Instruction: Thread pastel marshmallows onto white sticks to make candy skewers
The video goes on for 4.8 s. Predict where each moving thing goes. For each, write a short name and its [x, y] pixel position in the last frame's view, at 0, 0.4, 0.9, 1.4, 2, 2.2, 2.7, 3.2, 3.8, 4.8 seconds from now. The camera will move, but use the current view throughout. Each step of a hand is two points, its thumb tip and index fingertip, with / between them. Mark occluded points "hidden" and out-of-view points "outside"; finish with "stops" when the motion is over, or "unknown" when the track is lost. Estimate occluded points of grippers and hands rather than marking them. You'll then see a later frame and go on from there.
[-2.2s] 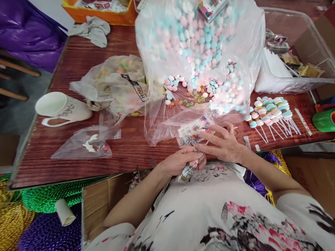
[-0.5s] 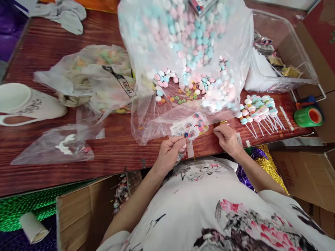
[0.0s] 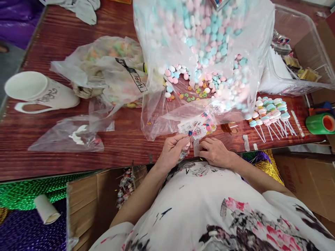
wrapped marshmallow skewer: [185, 147] [197, 137] [197, 136] [196, 137] [203, 141] [201, 152] [191, 172] [192, 145] [221, 128] [188, 163]
gold twist tie: hidden [200, 145] [196, 137] [191, 139] [199, 142] hidden hidden hidden hidden hidden
left hand: [190, 139]/[191, 145] [197, 138]/[198, 147] [200, 140]/[197, 148] [196, 139]/[193, 148] [203, 143]/[195, 153] [206, 152]/[199, 160] [202, 177]/[198, 179] [201, 145]/[190, 139] [205, 123]/[203, 102] [173, 160]/[180, 157]
right hand: [201, 153]/[197, 156] [204, 142]/[200, 143] [205, 138]/[195, 137] [202, 142]/[199, 134] [203, 145]/[204, 143] [206, 152]/[207, 155] [212, 175]/[206, 174] [205, 156]/[208, 158] [204, 129]/[204, 134] [185, 163]/[187, 162]

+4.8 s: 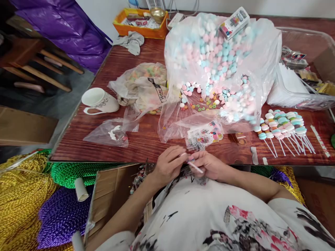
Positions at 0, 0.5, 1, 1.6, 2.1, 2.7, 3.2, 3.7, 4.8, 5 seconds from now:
pastel marshmallow skewer: [260, 132] [260, 132] [260, 132] [270, 124] [274, 120] [274, 120] [274, 120] [276, 125] [245, 131] [233, 123]
left hand: [180, 161]/[187, 159] [163, 165]/[165, 162] [207, 138]/[206, 140] [211, 138]/[211, 137] [210, 137]/[210, 137] [210, 138]/[211, 136] [210, 137]/[211, 137] [210, 137]/[210, 138] [210, 134]/[209, 136] [214, 136]/[212, 139]
right hand: [190, 165]/[192, 164] [211, 155]/[208, 159] [268, 137]/[265, 137] [283, 143]/[277, 139] [287, 123]/[279, 123] [275, 110]/[272, 112] [269, 103]/[266, 106] [289, 111]/[290, 117] [267, 147]/[263, 146] [244, 141]/[240, 142]

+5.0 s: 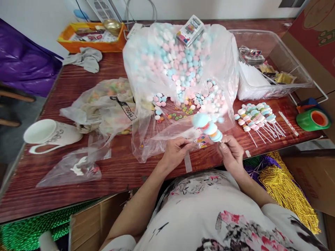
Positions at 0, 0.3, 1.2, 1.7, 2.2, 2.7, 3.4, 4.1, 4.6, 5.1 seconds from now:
pastel marshmallow skewer: [208, 128] [196, 123] [206, 122] [217, 142] [216, 145] [217, 150] [218, 154] [215, 153] [211, 154] [209, 154]
clear printed candy wrapper: [196, 143] [197, 143] [196, 143] [191, 146] [191, 147] [193, 150] [199, 152] [200, 153] [197, 154] [194, 154]
left hand: [194, 145]/[194, 147] [196, 145]/[194, 149] [190, 149]/[192, 149] [189, 151]/[188, 154] [191, 150]/[190, 153] [194, 152]/[193, 156] [195, 154]/[196, 156] [196, 156]/[198, 158] [198, 155]/[201, 152] [197, 153]/[196, 153]
right hand: [220, 144]/[217, 146] [210, 141]/[207, 144] [217, 141]/[214, 143] [241, 149]/[237, 148] [241, 152]/[235, 149] [243, 158]/[234, 157] [243, 155]/[236, 156] [242, 155]/[236, 159] [237, 157]/[232, 158] [237, 154]/[233, 158]

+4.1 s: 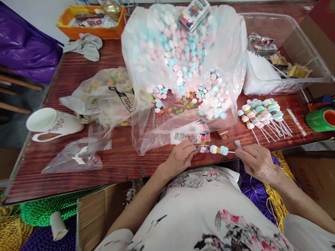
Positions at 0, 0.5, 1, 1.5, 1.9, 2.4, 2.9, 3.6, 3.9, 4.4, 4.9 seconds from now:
pastel marshmallow skewer: [215, 149] [211, 151] [208, 150] [202, 151] [202, 154] [202, 152] [199, 155] [196, 156] [198, 152] [202, 154] [197, 160]
clear printed candy wrapper: [199, 149] [196, 150] [193, 149] [189, 152] [191, 155] [185, 156] [184, 158] [188, 157] [187, 154] [188, 155] [188, 159]
left hand: [194, 152]/[196, 153] [197, 151]/[200, 148] [197, 149]/[196, 148] [199, 151]/[199, 151] [201, 157]/[197, 157] [193, 153]/[205, 139] [196, 167]/[200, 133] [194, 162]/[191, 161] [192, 158]/[190, 155] [186, 153]/[187, 155] [199, 168]/[192, 161]
right hand: [242, 154]/[236, 157] [237, 156]/[232, 156] [237, 153]/[233, 156] [228, 153]/[224, 158] [224, 156]/[222, 158] [220, 151]/[220, 156] [219, 154]/[219, 157] [219, 154]/[218, 158] [219, 151]/[220, 156] [222, 151]/[228, 158] [220, 160]/[219, 165]

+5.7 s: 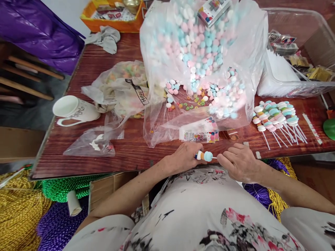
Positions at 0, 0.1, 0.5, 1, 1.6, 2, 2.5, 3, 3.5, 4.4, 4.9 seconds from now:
pastel marshmallow skewer: [203, 156] [202, 156] [201, 152] [199, 156] [197, 149] [197, 155] [198, 150] [197, 156] [197, 157] [194, 157] [197, 157]
clear printed candy wrapper: [196, 156] [197, 156] [195, 153] [196, 157] [190, 149] [188, 156] [192, 150] [190, 157] [194, 157] [192, 158] [195, 157]
left hand: [205, 160]/[201, 156] [207, 162]/[201, 157] [200, 159]/[204, 143] [204, 164]/[196, 162] [188, 152]/[189, 151] [195, 170]/[188, 166] [192, 156]/[193, 151] [196, 169]/[191, 165] [200, 163]/[194, 159] [202, 172]/[198, 165] [202, 165]/[197, 159]
right hand: [224, 159]/[222, 164] [222, 158]/[221, 163] [223, 153]/[219, 156] [214, 159]/[212, 162] [215, 148]/[218, 155] [223, 153]/[218, 157] [219, 152]/[216, 154] [220, 155]/[217, 158] [214, 155]/[213, 157] [209, 155]/[209, 159] [211, 158]/[211, 161]

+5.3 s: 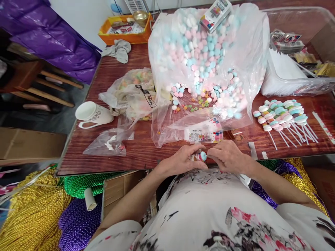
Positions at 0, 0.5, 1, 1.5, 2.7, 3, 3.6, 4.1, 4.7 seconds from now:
pastel marshmallow skewer: [199, 157] [201, 151] [199, 156] [199, 162] [200, 149] [192, 155] [187, 151] [187, 157] [187, 164]
clear printed candy wrapper: [197, 157] [199, 151] [198, 157] [198, 163] [200, 149] [192, 155] [187, 151] [187, 157] [187, 164]
left hand: [209, 167]/[207, 154] [204, 155]/[204, 149] [200, 154]/[203, 154] [197, 159]/[198, 165] [203, 155]/[205, 147] [201, 147]/[201, 153] [187, 138]/[191, 136] [188, 146]/[191, 151] [192, 148]/[195, 153]
right hand: [211, 155]/[211, 158] [217, 151]/[217, 155] [212, 156]/[212, 159] [212, 159]/[214, 162] [211, 145]/[207, 147] [210, 137]/[207, 140] [190, 145]/[189, 139] [191, 142]/[188, 143] [207, 130]/[203, 129]

